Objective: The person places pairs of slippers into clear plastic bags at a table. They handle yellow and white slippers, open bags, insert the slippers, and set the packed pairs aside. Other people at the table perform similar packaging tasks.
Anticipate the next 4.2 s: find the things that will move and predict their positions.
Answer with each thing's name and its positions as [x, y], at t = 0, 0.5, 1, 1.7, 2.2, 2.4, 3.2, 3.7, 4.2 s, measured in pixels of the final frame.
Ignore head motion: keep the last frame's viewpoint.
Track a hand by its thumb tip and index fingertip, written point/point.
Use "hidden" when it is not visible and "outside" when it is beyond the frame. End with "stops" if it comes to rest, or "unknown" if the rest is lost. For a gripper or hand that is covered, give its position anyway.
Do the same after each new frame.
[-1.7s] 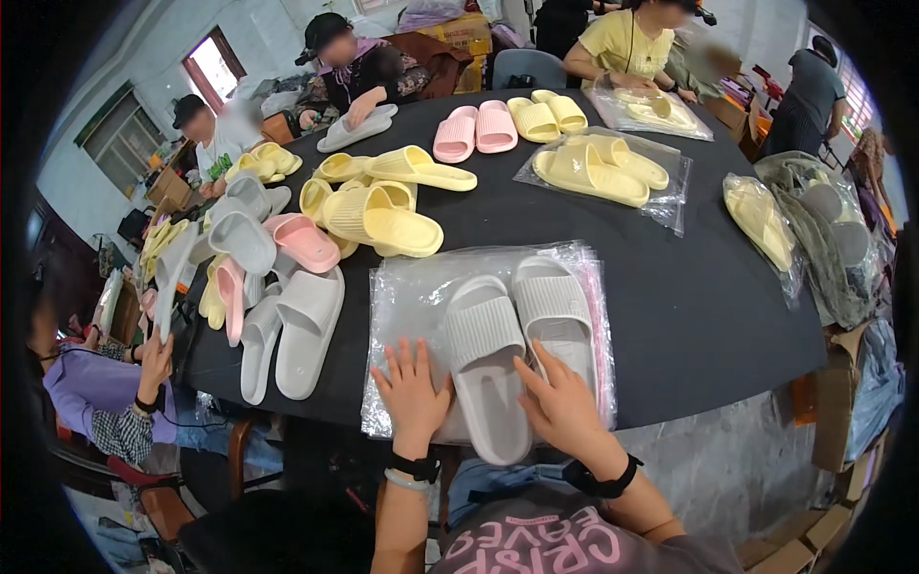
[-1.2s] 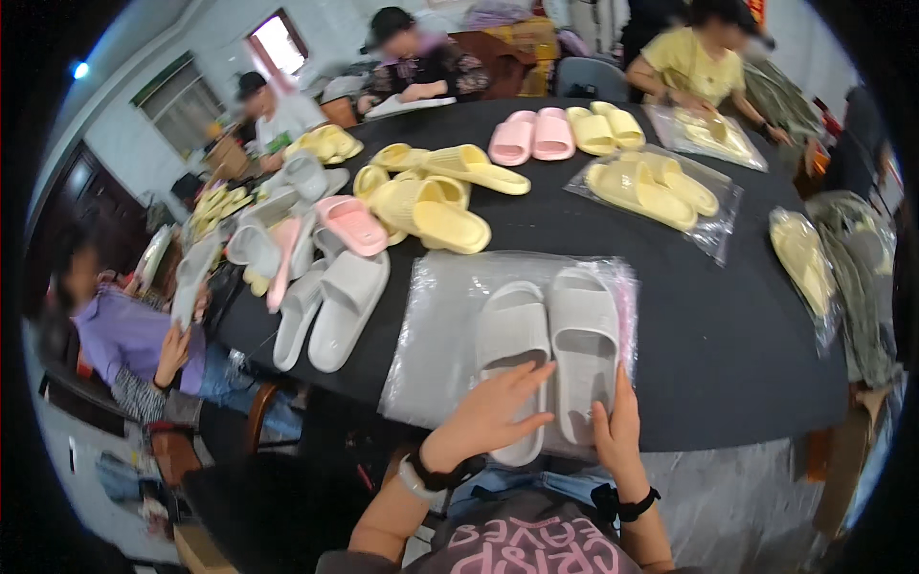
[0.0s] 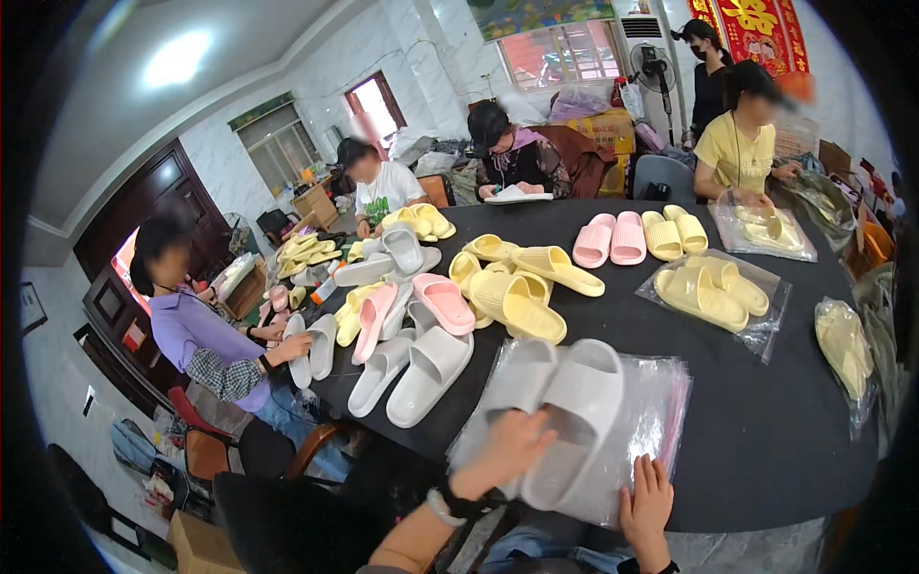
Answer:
pair of pale grey slippers: [551, 416] [381, 297] [383, 313] stops
pair of yellow slippers: [844, 349] [844, 349] [844, 349] [844, 349] [844, 349] [844, 349] [844, 349] [841, 344] [813, 367]
clear plastic bag: [847, 364] [847, 364] [847, 364] [847, 364] [847, 364] [847, 364] [847, 364] [843, 353] [820, 371]
left hand: [550, 439]/[543, 416] [383, 299]/[384, 294] [460, 363]/[458, 337] [531, 396]/[518, 359] [533, 398]/[521, 350] [535, 399]/[517, 351] [572, 477]/[568, 435] [561, 477]/[562, 434] [567, 480]/[561, 438]
right hand: [624, 494]/[641, 461] [625, 495]/[643, 464] [623, 496]/[637, 466] [617, 496]/[631, 466] [629, 434]/[643, 393] [633, 440]/[650, 395] [669, 413]/[683, 367] [840, 385]/[848, 371] [851, 321]/[856, 316]

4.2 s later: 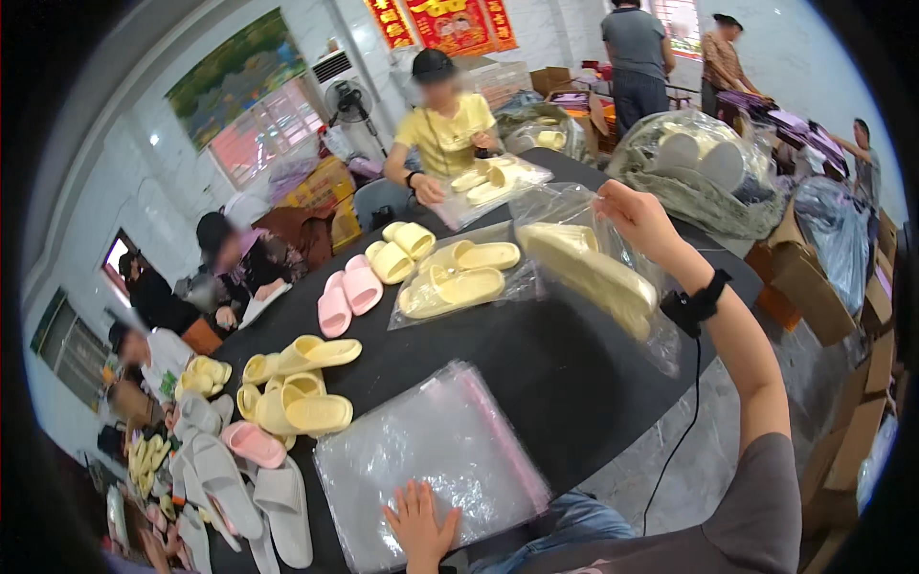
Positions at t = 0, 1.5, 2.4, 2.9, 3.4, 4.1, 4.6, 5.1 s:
pair of yellow slippers: [589, 273] [420, 465] [435, 458] [435, 458] [435, 458] [428, 464] [425, 463] [496, 422]
clear plastic bag: [596, 273] [431, 463] [442, 457] [435, 459] [420, 470] [431, 474] [424, 477] [415, 486]
left hand: [456, 512]/[421, 486] [454, 514]/[431, 491] [400, 545]/[386, 532] [363, 537]/[363, 531] [349, 529]/[342, 520] [369, 535]/[345, 523] [375, 537]/[355, 523] [355, 561]/[349, 548]
right hand: [600, 210]/[603, 201] [479, 552]/[458, 531] [544, 457]/[541, 436] [517, 456]/[504, 429] [495, 442]/[489, 436] [484, 500]/[452, 489] [436, 485]/[426, 475] [526, 446]/[520, 443]

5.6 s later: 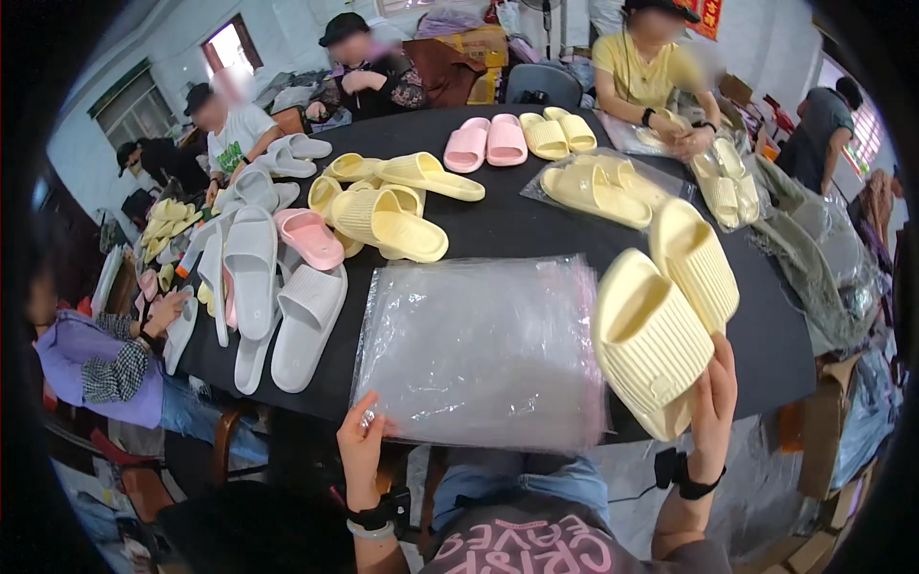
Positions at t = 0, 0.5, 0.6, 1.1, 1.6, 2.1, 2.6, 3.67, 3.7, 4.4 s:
pair of yellow slippers: [666, 316] [572, 349] [570, 347] [567, 349] [566, 350] [583, 347] [632, 344] [663, 343] stops
left hand: [381, 419]/[375, 396] [393, 427]/[372, 393] [384, 433]/[367, 397] [400, 282]/[399, 292] [364, 253]/[362, 260] [394, 281]/[389, 281] [388, 287]/[377, 267] [422, 359]/[402, 315] [422, 359]/[402, 315] [429, 358]/[407, 318]
right hand: [698, 367]/[689, 348] [583, 365]/[582, 362] [582, 365]/[581, 363] [579, 368]/[576, 362] [578, 367]/[575, 361] [602, 364]/[599, 360] [649, 362]/[646, 361] [580, 422]/[557, 411] [582, 424]/[558, 413] [675, 355]/[671, 348]

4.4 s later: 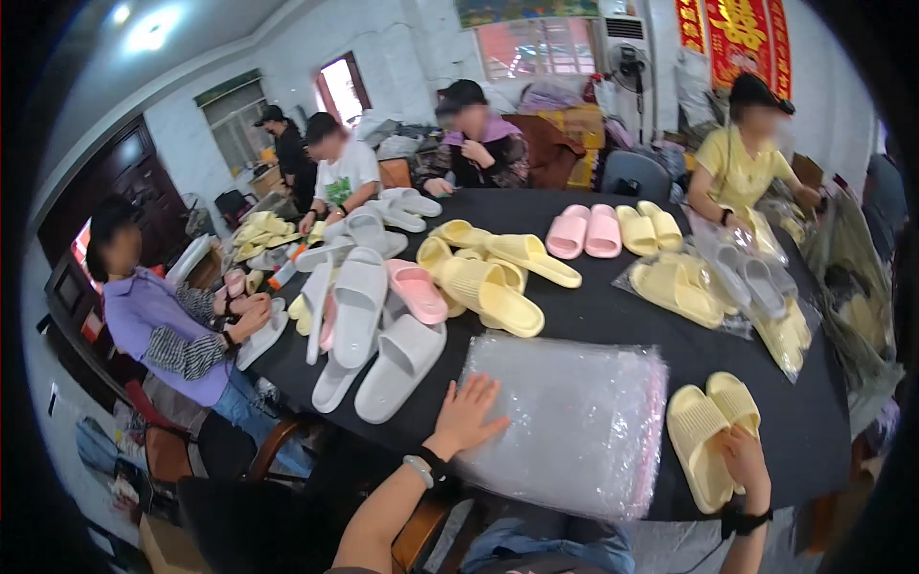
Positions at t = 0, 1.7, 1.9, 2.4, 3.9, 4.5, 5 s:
pair of yellow slippers: [714, 435] [487, 237] stops
clear plastic bag: [560, 425] [560, 425] [560, 425] [560, 425] [555, 427] [592, 422] [586, 421]
stack of clear plastic bags: [560, 425] [560, 425] [560, 425] [560, 425] [555, 428] [591, 423] [585, 423]
left hand: [506, 422]/[494, 382] [517, 421]/[504, 380] [515, 420]/[502, 380] [470, 399]/[455, 367] [470, 399]/[472, 384] [508, 392]/[515, 372] [496, 394]/[483, 373]
right hand: [724, 447]/[721, 441] [554, 492]/[537, 454] [577, 507]/[569, 468] [585, 506]/[593, 467] [630, 490]/[659, 452] [674, 472]/[700, 438] [620, 493]/[635, 459]

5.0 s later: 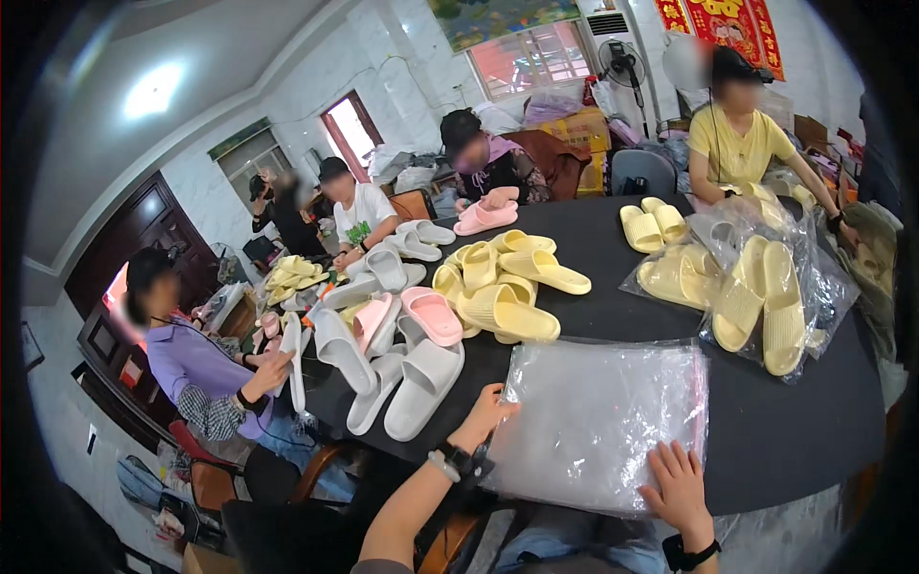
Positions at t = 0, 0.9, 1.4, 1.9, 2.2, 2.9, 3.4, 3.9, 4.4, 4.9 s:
pair of yellow slippers: [760, 303] [760, 303] [760, 303] [760, 303] [760, 303] [759, 312] [750, 327] [597, 414] stops
clear plastic bag: [762, 301] [762, 301] [762, 301] [762, 301] [762, 301] [762, 310] [752, 326] [610, 422] stops
left hand: [514, 406]/[501, 388] [520, 433]/[497, 404] [519, 433]/[496, 404] [564, 466]/[563, 431] [574, 472]/[569, 436] [580, 471]/[573, 435] [585, 470]/[578, 433] [581, 472]/[574, 437] [578, 472]/[572, 437] [513, 452]/[508, 425]
right hand: [639, 492]/[652, 456] [669, 475]/[698, 431] [675, 472]/[701, 428] [658, 486]/[667, 447] [680, 498]/[677, 470] [782, 340]/[787, 321] [808, 301]/[798, 302] [644, 472]/[650, 426] [689, 483]/[692, 477] [687, 478]/[687, 481]

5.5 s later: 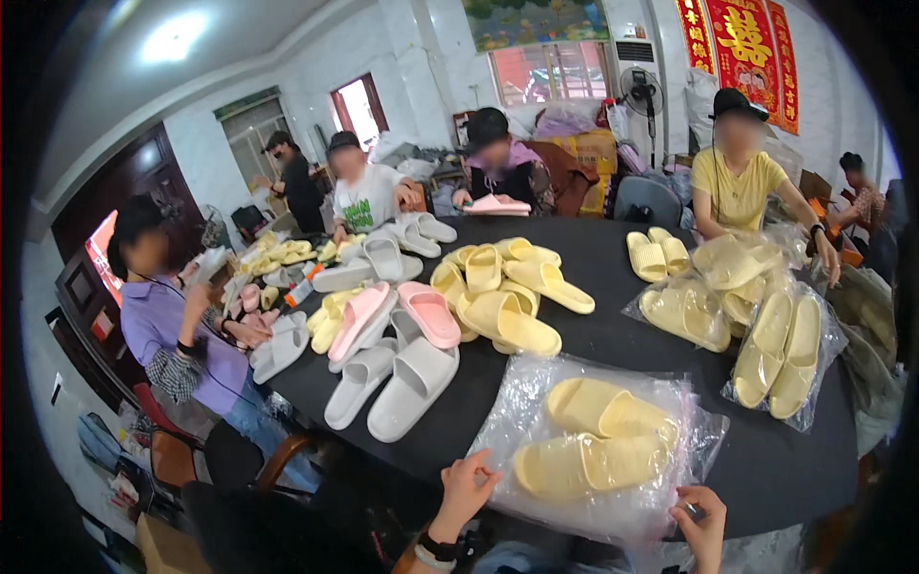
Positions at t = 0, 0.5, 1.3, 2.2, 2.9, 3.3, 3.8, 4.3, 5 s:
pair of yellow slippers: [596, 438] [596, 438] [577, 437] [569, 429] [572, 430] [575, 439] [572, 441] [639, 458] [597, 460]
clear plastic bag: [606, 452] [592, 451] [593, 444] [581, 449] stops
left hand: [497, 476]/[489, 454] [481, 476]/[478, 454] [463, 465]/[463, 447] [493, 449]/[489, 427] [516, 451]/[509, 426] [523, 453]/[508, 426] [518, 453]/[501, 424] [523, 458]/[508, 425] [529, 474]/[511, 441]
right hand: [675, 509]/[680, 501] [671, 522]/[679, 520] [686, 389]/[674, 366] [634, 519]/[619, 510] [583, 454]/[583, 426] [587, 456]/[582, 439] [570, 460]/[563, 446] [644, 477]/[644, 468] [613, 498]/[619, 481]

